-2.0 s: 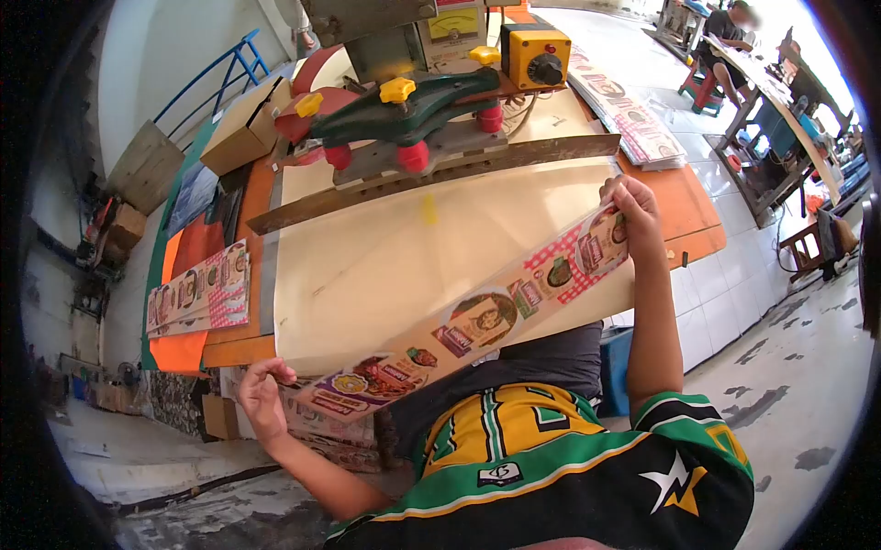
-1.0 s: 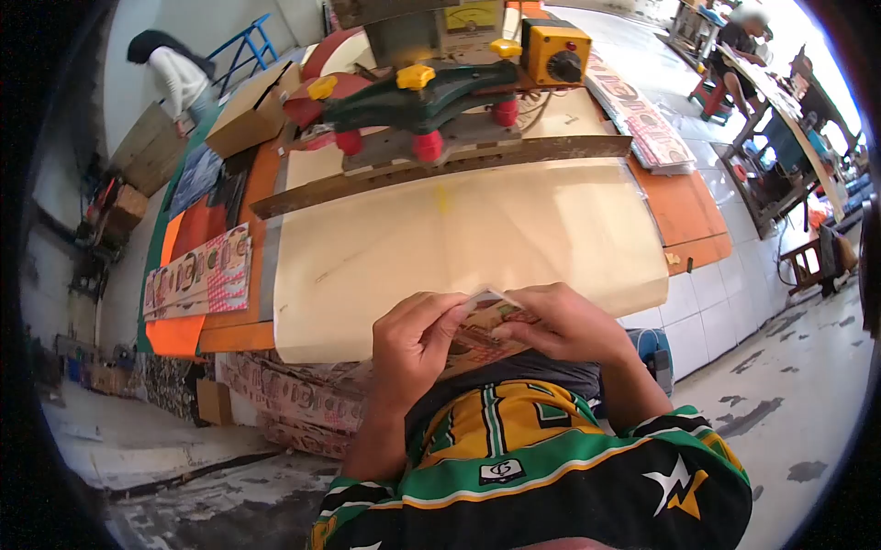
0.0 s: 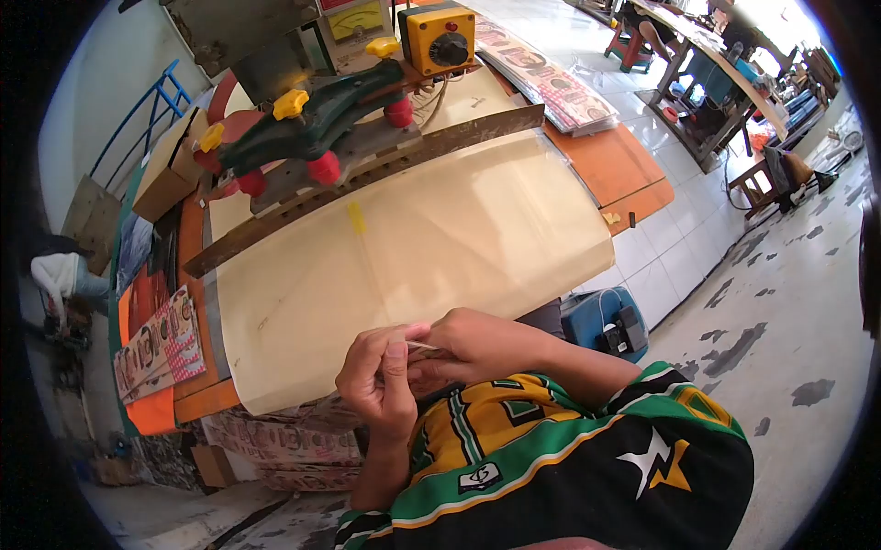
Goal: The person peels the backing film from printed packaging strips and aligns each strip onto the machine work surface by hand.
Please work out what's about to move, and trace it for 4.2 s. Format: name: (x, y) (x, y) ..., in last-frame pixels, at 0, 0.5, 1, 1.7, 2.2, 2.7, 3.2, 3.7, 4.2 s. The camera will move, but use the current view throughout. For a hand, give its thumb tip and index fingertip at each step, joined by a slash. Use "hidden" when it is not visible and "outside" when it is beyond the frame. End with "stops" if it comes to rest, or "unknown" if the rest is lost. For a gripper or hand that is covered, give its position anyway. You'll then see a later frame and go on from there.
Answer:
printed packaging strip: (424, 353) (402, 362) (391, 369) (379, 378) (436, 385) (563, 316) (524, 210) (469, 262) (451, 405)
clear backing film: hidden hidden hidden (344, 377) (292, 428) (253, 460) hidden hidden hidden
left hand: (400, 341)/(413, 331) (363, 347)/(388, 341) (342, 352)/(370, 347) (281, 347)/(303, 343) (198, 434)/(194, 426) (146, 474)/(141, 468) (220, 359)/(236, 337) (236, 313)/(255, 312) (173, 411)/(172, 402)
right hand: (421, 374)/(419, 367) (399, 376)/(409, 367) (394, 384)/(381, 363) (395, 387)/(371, 364) (512, 364)/(477, 354) (728, 171)/(711, 161) (704, 153)/(690, 137) (700, 178)/(685, 165) (666, 393)/(631, 377)

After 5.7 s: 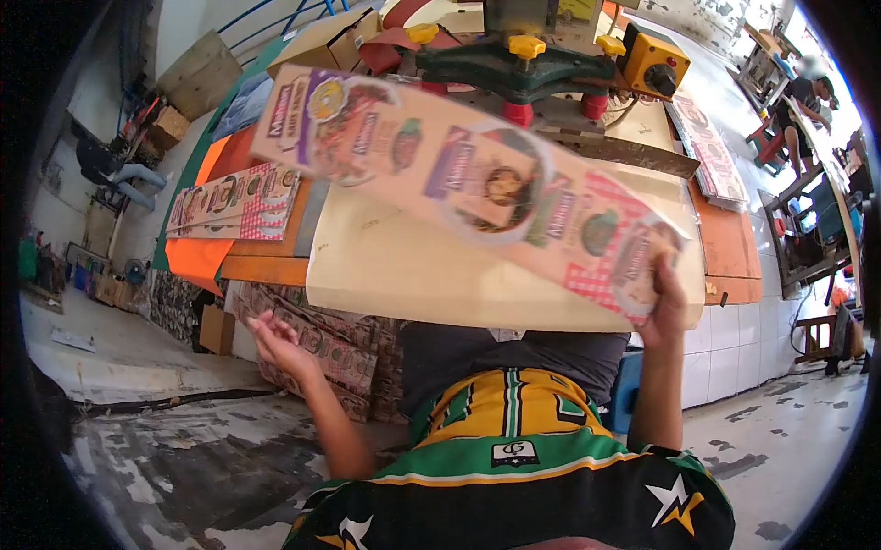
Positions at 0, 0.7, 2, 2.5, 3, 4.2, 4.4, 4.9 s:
printed packaging strip: (475, 183) (233, 233) (228, 186) stops
printed packaging strip: (710, 148) (710, 148) (710, 148) (710, 148) (710, 148) (707, 123) (701, 115) (766, 147)
left hand: (253, 322)/(272, 313) (197, 258)/(201, 246) (262, 184)/(256, 166) (262, 176)/(250, 168) stops
right hand: (668, 257)/(645, 233) (625, 238)/(610, 233) (624, 253)/(614, 248) (627, 251)/(615, 250) (696, 230)/(682, 219) (757, 184)/(754, 185) (742, 170)/(737, 169) (804, 222)/(803, 211)

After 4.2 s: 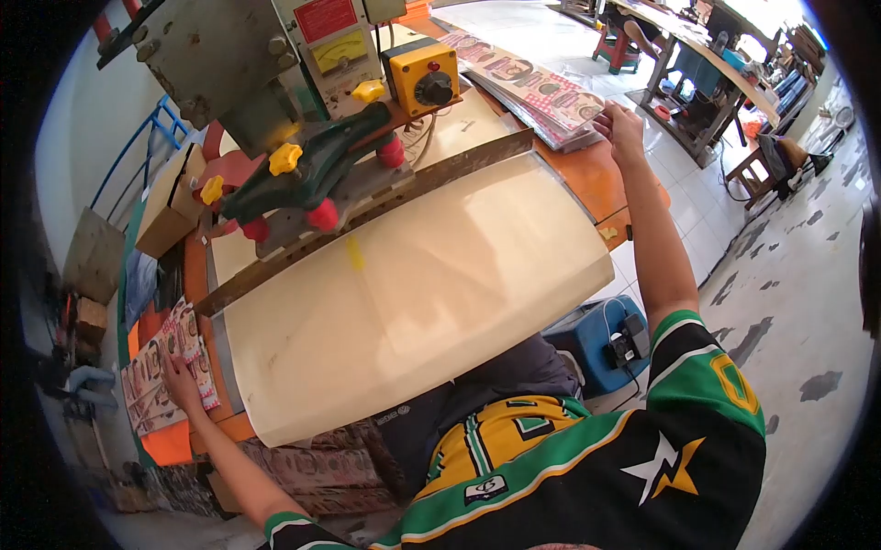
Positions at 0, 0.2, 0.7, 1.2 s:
printed packaging strip: (526, 77) (516, 75) (592, 64) (668, 74)
left hand: (178, 356)/(165, 351) (176, 355)/(166, 351) (177, 356)/(164, 352) (154, 372)/(149, 368)
right hand: (606, 102)/(604, 103) (583, 99)/(578, 101) (672, 108)/(665, 98) (729, 207)/(719, 192)

